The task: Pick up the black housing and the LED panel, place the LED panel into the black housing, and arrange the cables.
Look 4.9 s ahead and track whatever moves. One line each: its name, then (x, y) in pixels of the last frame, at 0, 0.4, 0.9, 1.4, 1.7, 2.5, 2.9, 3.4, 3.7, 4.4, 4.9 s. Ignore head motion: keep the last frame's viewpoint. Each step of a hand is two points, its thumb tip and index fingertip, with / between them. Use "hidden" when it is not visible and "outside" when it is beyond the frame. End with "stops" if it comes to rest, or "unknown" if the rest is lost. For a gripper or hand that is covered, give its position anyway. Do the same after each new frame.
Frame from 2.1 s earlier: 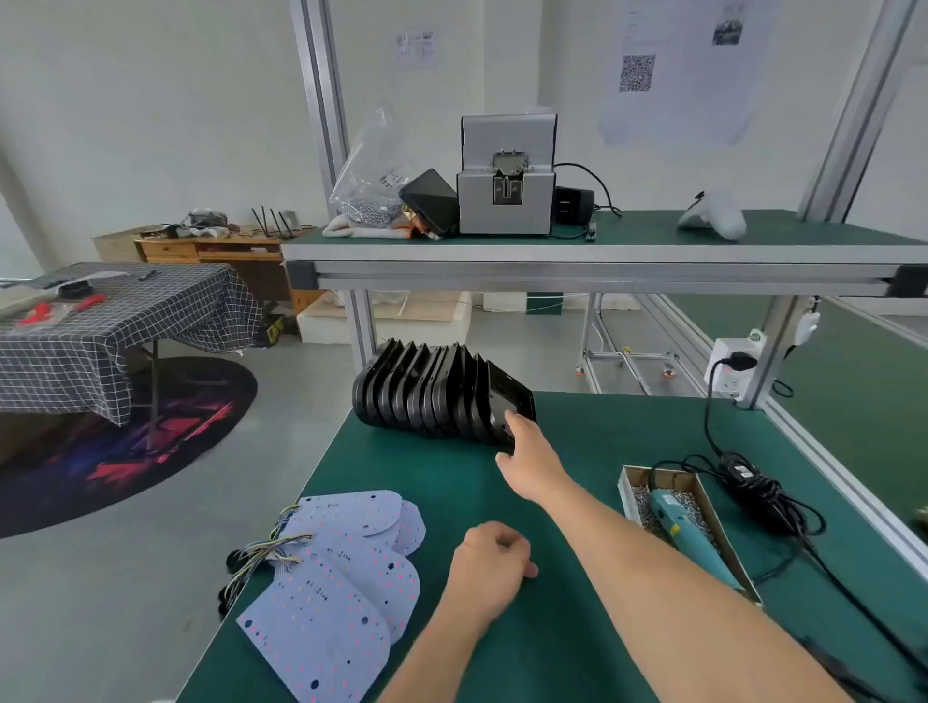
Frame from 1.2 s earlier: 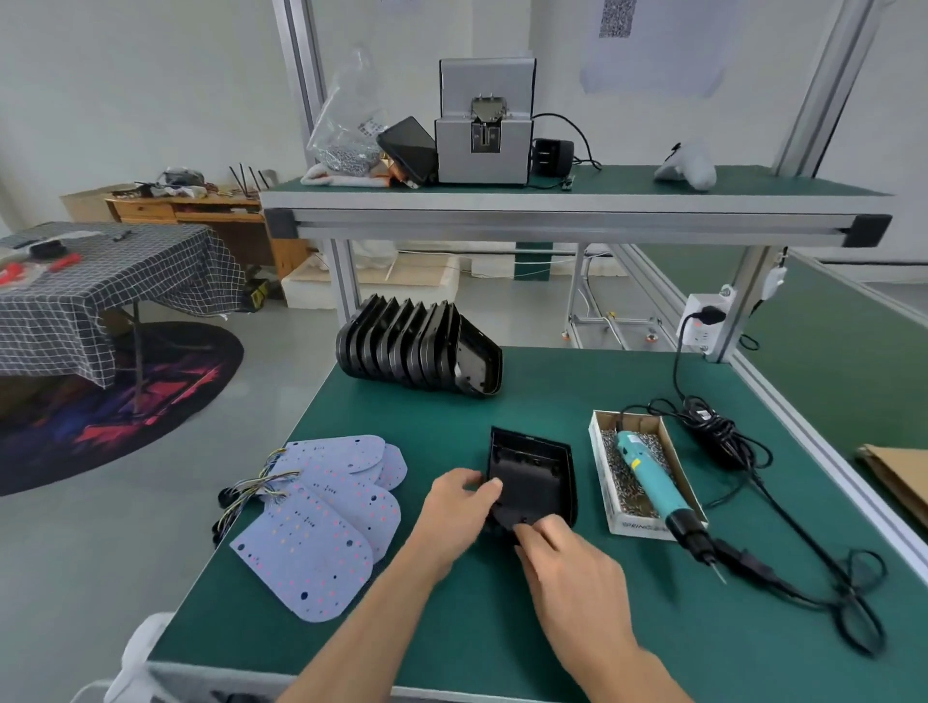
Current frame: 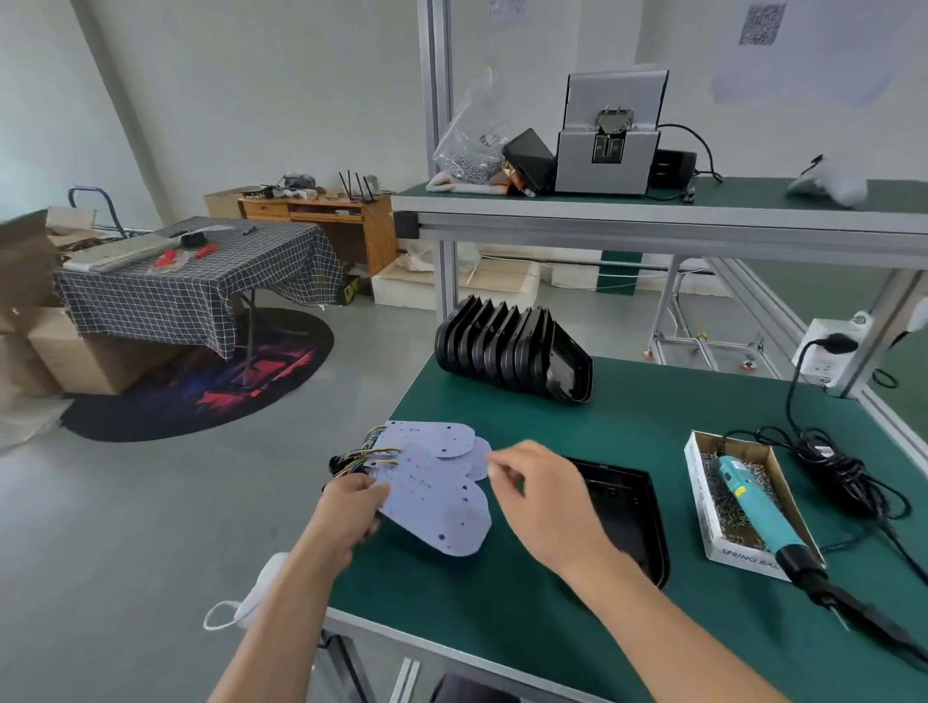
white LED panel with cable: (442, 475) (448, 477) (454, 479) (438, 440) (464, 421) (637, 375) (629, 418) (628, 467) (617, 498) (673, 530) (676, 520)
white LED panel with cable: (435, 510) (427, 520) (399, 509) (407, 509) (415, 495) stops
left hand: (382, 493)/(376, 500) (376, 500)/(368, 519) (348, 504)/(351, 512) (363, 466)/(342, 499) (342, 420)/(343, 443) (273, 390)/(268, 399) (331, 433)/(339, 447) (439, 315)/(441, 372) (581, 309)/(572, 371) (576, 500)/(563, 499) (582, 467)/(569, 460)
right hand: (496, 468)/(489, 472) (401, 453)/(392, 459) (413, 426)/(401, 431) (389, 375)/(383, 385) (412, 329)/(403, 332) (598, 255)/(594, 257) (601, 316)/(599, 318) (562, 340)/(540, 358) (547, 391)/(545, 413) (639, 416)/(657, 452) (629, 404)/(634, 428)

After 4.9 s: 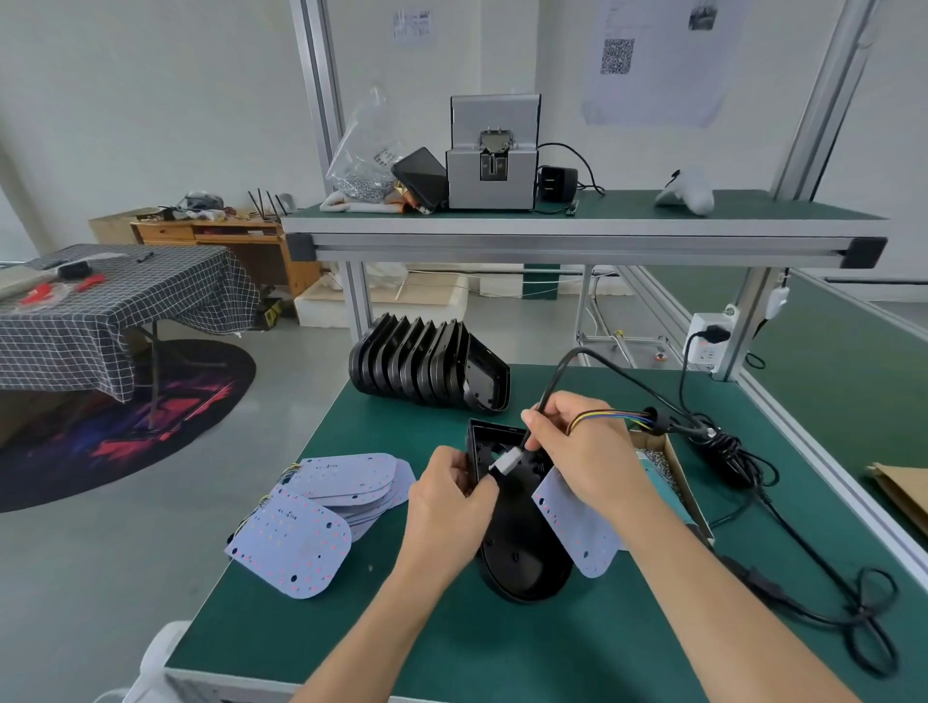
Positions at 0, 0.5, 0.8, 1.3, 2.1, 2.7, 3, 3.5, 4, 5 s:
black plastic housing: (518, 515) (515, 518) (510, 510) (504, 502) (588, 308) (537, 353) (513, 409) (513, 447) stops
white LED panel with cable: (580, 519) (574, 523) (570, 525) (584, 560) (617, 497) (632, 498) (610, 538) (593, 543) (592, 558) hidden
left hand: (491, 480)/(479, 473) (492, 476)/(480, 469) (485, 468)/(472, 466) (487, 474)/(477, 458) (441, 479)/(450, 504) (490, 358)/(484, 311) (469, 388)/(513, 376) (479, 385)/(512, 404) (467, 374)/(511, 393) (483, 377)/(508, 383)
right hand: (530, 412)/(536, 435) (524, 406)/(525, 430) (511, 417)/(506, 427) (498, 435)/(525, 443) (616, 339)/(603, 359) (570, 351)/(588, 377) (540, 407)/(537, 436) (542, 426)/(536, 408) (513, 397)/(525, 381) (502, 394)/(499, 384)

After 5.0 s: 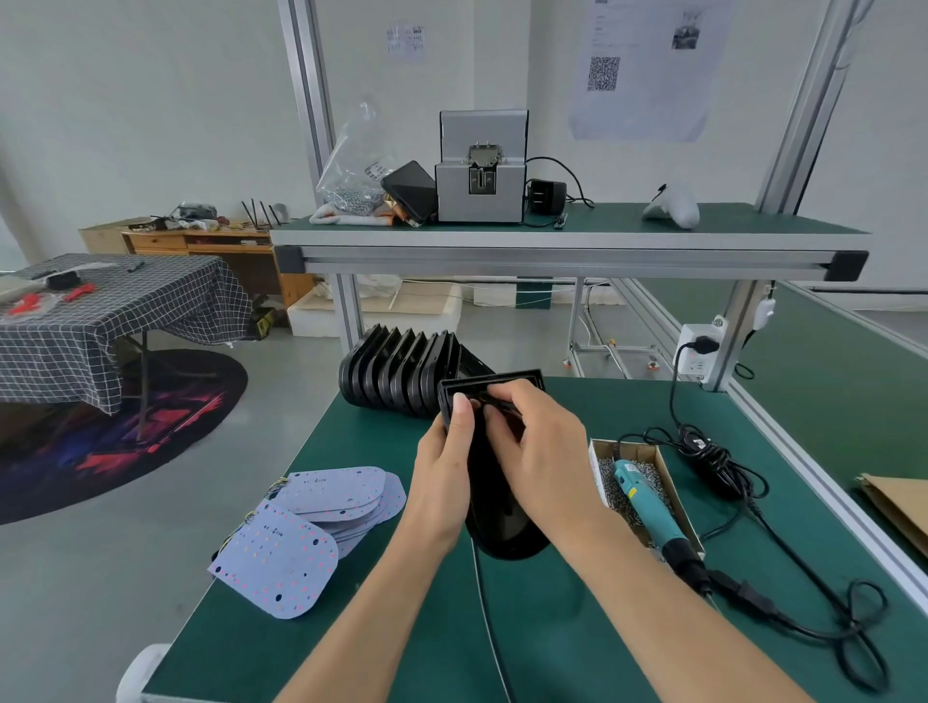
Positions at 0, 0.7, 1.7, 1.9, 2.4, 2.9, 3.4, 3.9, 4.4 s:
black plastic housing: (497, 467) (490, 481) (507, 492) (506, 492) (510, 484) (510, 485) (505, 482) (518, 482) (511, 476)
white LED panel with cable: hidden (544, 569) (555, 583) (554, 583) (537, 566) (556, 573) (538, 574) (568, 583) (574, 578)
left hand: (470, 392)/(496, 397) (471, 408)/(494, 422) (502, 427)/(504, 421) (500, 421)/(504, 411) (506, 420)/(511, 422) (498, 425)/(505, 415) (489, 426)/(499, 414) (504, 417)/(516, 399) (473, 406)/(498, 402)
right hand: (489, 408)/(487, 397) (480, 422)/(476, 414) (502, 432)/(499, 436) (493, 424)/(485, 429) (504, 413)/(504, 414) (493, 413)/(501, 423) (487, 436)/(481, 446) (510, 420)/(497, 411) (542, 411)/(552, 380)

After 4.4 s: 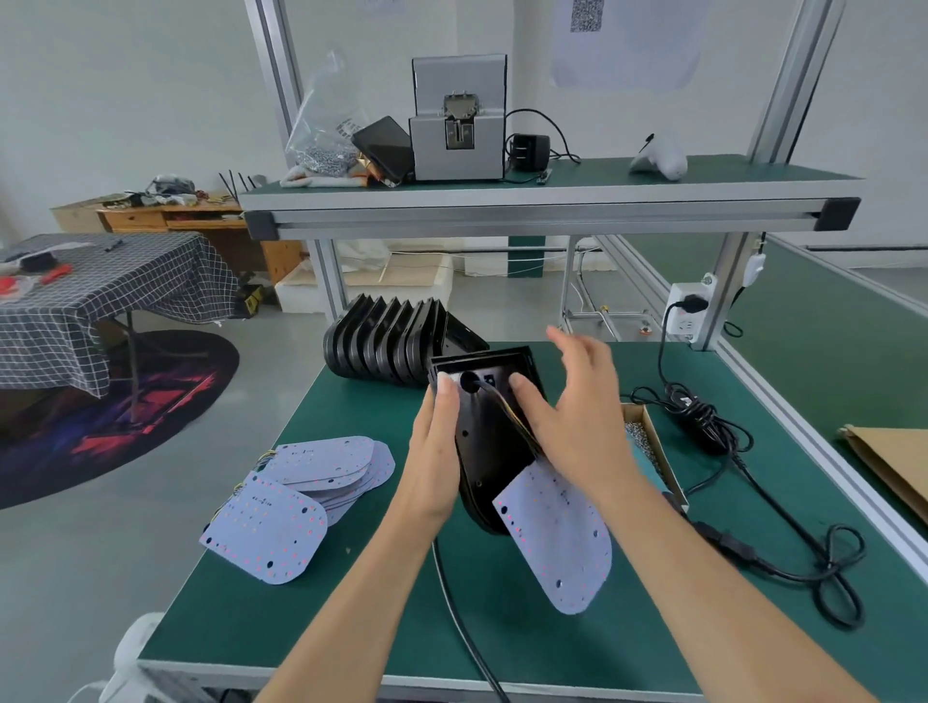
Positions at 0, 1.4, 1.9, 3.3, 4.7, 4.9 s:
black plastic housing: (494, 438) (507, 430) (499, 418) (512, 457) (525, 482) (536, 475)
white LED panel with cable: (557, 533) (573, 551) (536, 552) (514, 456) (523, 488) (533, 478)
left hand: (452, 369)/(480, 365) (424, 355)/(491, 367) (463, 358)/(476, 374) (442, 368)/(498, 390) (486, 430)/(493, 434) (485, 408)/(510, 419)
right hand: (523, 372)/(534, 340) (542, 365)/(529, 368) (532, 380)/(550, 346) (524, 386)/(535, 376) (533, 400)/(539, 379) (546, 390)/(551, 370)

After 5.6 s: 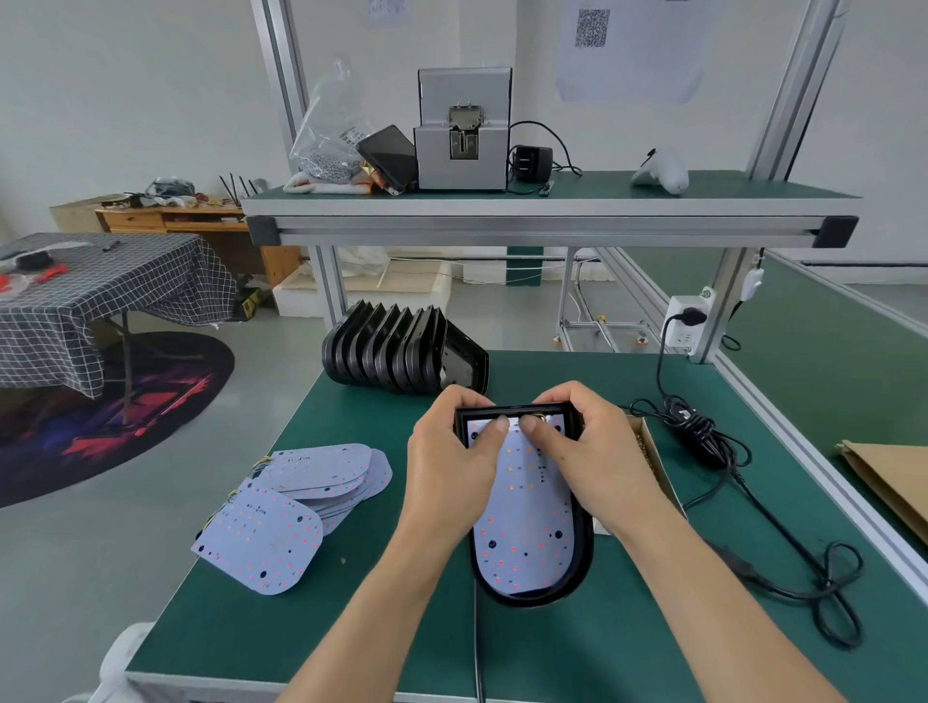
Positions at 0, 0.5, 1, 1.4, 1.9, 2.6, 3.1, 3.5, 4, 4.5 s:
black plastic housing: (528, 503) (533, 489) (590, 459) (601, 470) (513, 505) (543, 504) (525, 500) (525, 501) (531, 503) (524, 558)
left hand: (501, 416)/(495, 413) (494, 418)/(501, 394) (512, 429)/(501, 382) (468, 397)/(464, 381) (459, 370)/(461, 362) (499, 392)/(500, 387) (502, 403)/(509, 380) (510, 396)/(519, 383) (498, 398)/(507, 386) (501, 389)/(504, 372)
right hand: (523, 418)/(531, 412) (538, 405)/(548, 398) (570, 397)/(562, 405) (545, 415)/(534, 414) (526, 427)/(505, 413) (508, 412)/(488, 381) (526, 432)/(516, 423) (528, 446)/(518, 439) (521, 443)/(505, 411) (518, 463)/(502, 454)

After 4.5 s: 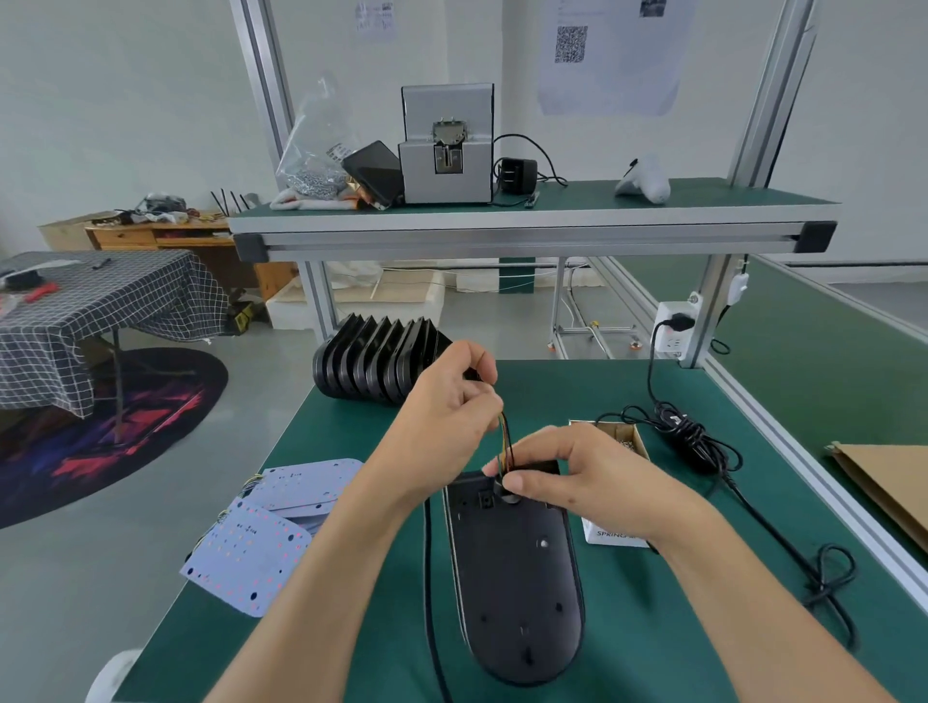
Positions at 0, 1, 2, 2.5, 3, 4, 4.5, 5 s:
black plastic housing: (515, 573) (512, 562) (510, 567) (510, 566) (500, 558) (554, 486) (566, 486) (567, 502)
left hand: (487, 402)/(491, 385) (501, 426)/(508, 410) (494, 434)/(495, 418) (486, 441)/(488, 426) (472, 421)/(464, 411) (488, 399)/(496, 410) (509, 406)/(524, 388) (522, 427)/(526, 392)
right hand: (507, 476)/(491, 467) (514, 502)/(516, 502) (527, 503)/(496, 487) (530, 509)/(497, 490) (518, 540)/(505, 463) (582, 398)/(544, 382) (582, 388)/(538, 374) (584, 392)/(535, 389)

